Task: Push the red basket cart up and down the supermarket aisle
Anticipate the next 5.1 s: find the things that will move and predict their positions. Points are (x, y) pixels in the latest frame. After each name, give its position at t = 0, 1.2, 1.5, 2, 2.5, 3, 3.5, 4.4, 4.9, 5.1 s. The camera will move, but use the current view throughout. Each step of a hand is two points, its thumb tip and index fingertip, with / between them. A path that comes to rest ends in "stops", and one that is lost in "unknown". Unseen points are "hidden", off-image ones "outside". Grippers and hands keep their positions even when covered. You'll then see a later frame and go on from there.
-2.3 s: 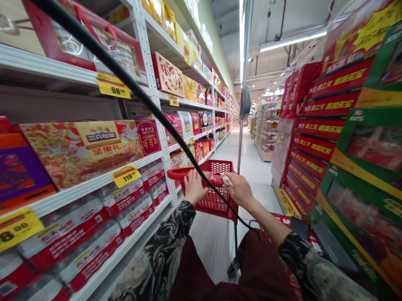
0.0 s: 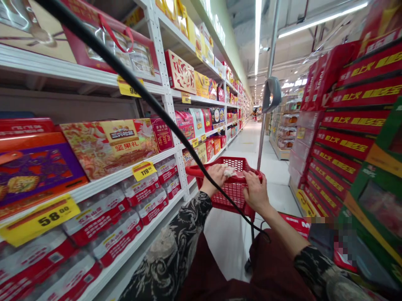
crumpled white wiping cloth: (229, 171) (238, 172) (221, 171) (218, 170) (225, 174) (228, 173) hidden hidden (222, 169) (233, 176)
left hand: (224, 174)/(226, 168) (243, 177)/(244, 173) (224, 172)/(226, 168) (221, 172)/(224, 167) (223, 175)/(227, 169) (226, 172)/(227, 168) (214, 170)/(215, 167) (214, 173)/(215, 170) (222, 172)/(223, 168) (228, 178)/(231, 172)
right hand: (246, 186)/(242, 171) (251, 185)/(252, 168) (253, 184)/(253, 168) (251, 185)/(250, 169) (241, 185)/(237, 173) (238, 186)/(234, 174) (242, 187)/(237, 174) (244, 180)/(240, 169) (241, 177)/(237, 168) (240, 180)/(235, 171)

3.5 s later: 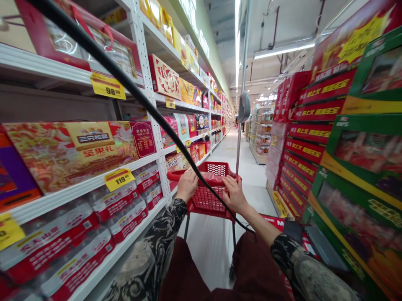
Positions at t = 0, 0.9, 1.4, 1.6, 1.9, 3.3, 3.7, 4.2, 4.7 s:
crumpled white wiping cloth: hidden hidden (205, 175) (216, 181) (198, 178) (208, 181) (222, 183) (222, 186) (219, 187)
left hand: (198, 175)/(199, 173) (198, 178)/(199, 175) (205, 178)/(207, 174) (211, 183)/(214, 178) (200, 178)/(201, 177) (210, 184)/(214, 179) (221, 185)/(226, 180) (222, 185)/(226, 180) (220, 194)/(221, 182)
right hand: (225, 192)/(220, 179) (226, 185)/(223, 174) (224, 182)/(220, 173) (222, 184)/(218, 176) (223, 185)/(219, 176) (236, 185)/(230, 178) (235, 187)/(229, 179) (236, 189)/(232, 181) (235, 191)/(232, 180)

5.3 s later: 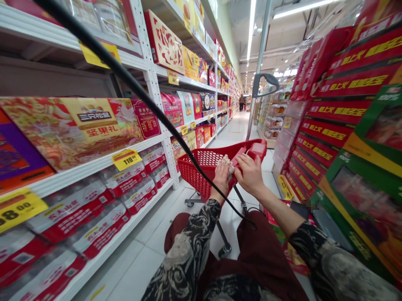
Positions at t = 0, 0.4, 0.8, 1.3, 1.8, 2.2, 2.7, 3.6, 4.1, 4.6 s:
crumpled white wiping cloth: (227, 165) (221, 168) (234, 164) (242, 165) (218, 167) (215, 169) (210, 173) (216, 174) (208, 175) (223, 166)
left hand: (228, 175)/(229, 163) (221, 178)/(221, 167) (232, 167)/(237, 161) (239, 170)/(243, 162) (224, 172)/(227, 163) (220, 174)/(223, 166) (216, 175)/(221, 168) (224, 173)/(230, 167) (217, 176)/(222, 169) (220, 167)/(220, 156)
right hand: (237, 167)/(234, 159) (239, 171)/(235, 164) (242, 173)/(236, 164) (251, 174)/(246, 165) (248, 167)/(244, 162) (245, 172)/(241, 164) (241, 172)/(237, 164) (241, 173)/(237, 165) (242, 174)/(237, 166) (235, 172)/(232, 164)

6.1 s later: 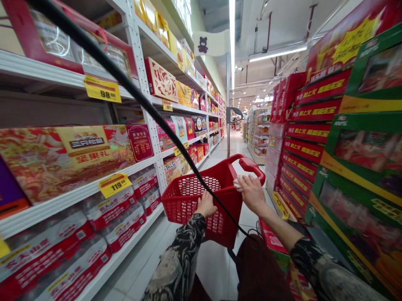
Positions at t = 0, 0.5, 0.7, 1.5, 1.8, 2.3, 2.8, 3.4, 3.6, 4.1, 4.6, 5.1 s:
red basket shopping cart: (209, 197) (209, 199) (210, 198) (212, 198) (215, 198) (214, 197) (215, 191) stops
crumpled white wiping cloth: (239, 182) (256, 178) (243, 181) (223, 190) (229, 184) (211, 193) (198, 196) (187, 196) (184, 194) (175, 198) (191, 196) (181, 201)
left hand: (213, 209)/(213, 191) (206, 210)/(206, 193) (207, 211)/(206, 194) (207, 213)/(206, 197) (198, 215)/(196, 199) (189, 215)/(189, 200) (186, 217)/(186, 200) (180, 212)/(183, 197) (171, 210)/(171, 197) (166, 211)/(168, 196) (173, 210)/(175, 196) (178, 220)/(175, 205)
right hand: (243, 187)/(238, 178) (257, 178)/(252, 171) (245, 179)/(242, 174) (228, 195)/(223, 186) (233, 192)/(227, 185) (214, 196)/(210, 192) (200, 199)/(197, 193) (188, 200)/(185, 195) (187, 200)/(182, 194) (176, 202)/(173, 199) (193, 200)/(188, 195) (184, 208)/(179, 205)

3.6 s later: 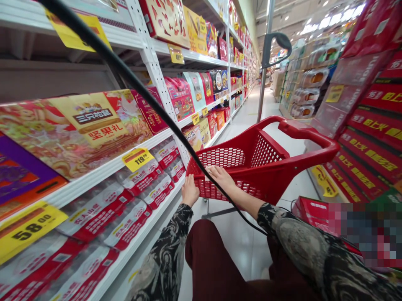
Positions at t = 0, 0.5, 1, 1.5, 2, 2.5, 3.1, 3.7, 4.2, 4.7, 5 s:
crumpled white wiping cloth: (208, 172) (198, 176) (216, 175) (205, 181) (199, 191) (210, 192) (225, 192) (233, 190) (251, 190) (262, 186) (286, 161)
left hand: (194, 188)/(194, 174) (190, 189)/(190, 172) (197, 187)/(198, 173) (203, 198)/(198, 183) (194, 208)/(192, 192) (203, 208)/(202, 191) (218, 206)/(217, 188) (231, 206)/(229, 187) (246, 202)/(245, 184) (258, 200)/(257, 179) (263, 198)/(263, 176)
right hand: (212, 179)/(206, 172) (199, 181)/(196, 176) (219, 179)/(213, 174) (210, 188)/(203, 185) (203, 196)/(196, 193) (212, 198)/(207, 195) (230, 200)/(224, 196) (239, 198)/(232, 193) (254, 196)/(246, 192) (266, 193)/(257, 188) (294, 175)/(283, 165)

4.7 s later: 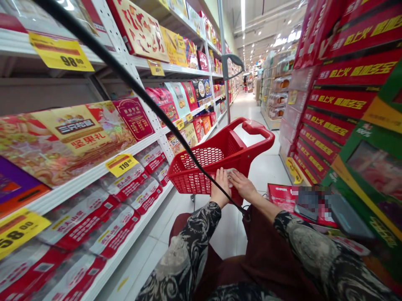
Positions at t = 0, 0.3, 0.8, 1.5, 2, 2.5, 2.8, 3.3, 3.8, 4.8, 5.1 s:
crumpled white wiping cloth: (230, 176) (241, 152) (234, 157) (235, 146) (248, 146) (229, 156) (233, 154) (228, 156) (230, 157) (213, 165) (219, 163)
left hand: (226, 186)/(225, 170) (229, 184)/(229, 166) (226, 184)/(226, 166) (206, 177)/(205, 163) (204, 184)/(202, 169) (202, 186)/(199, 171) (202, 187)/(198, 171) (202, 187)/(198, 171) (203, 187)/(199, 171) (198, 189)/(194, 174) (199, 188)/(194, 173)
right hand: (233, 180)/(227, 177) (248, 162)/(240, 155) (241, 166)/(233, 161) (242, 157)/(233, 151) (255, 149)/(246, 144) (234, 162)/(226, 159) (240, 159)/(230, 154) (232, 162)/(224, 156) (232, 161)/(226, 156) (217, 169)/(211, 164) (224, 168)/(216, 161)

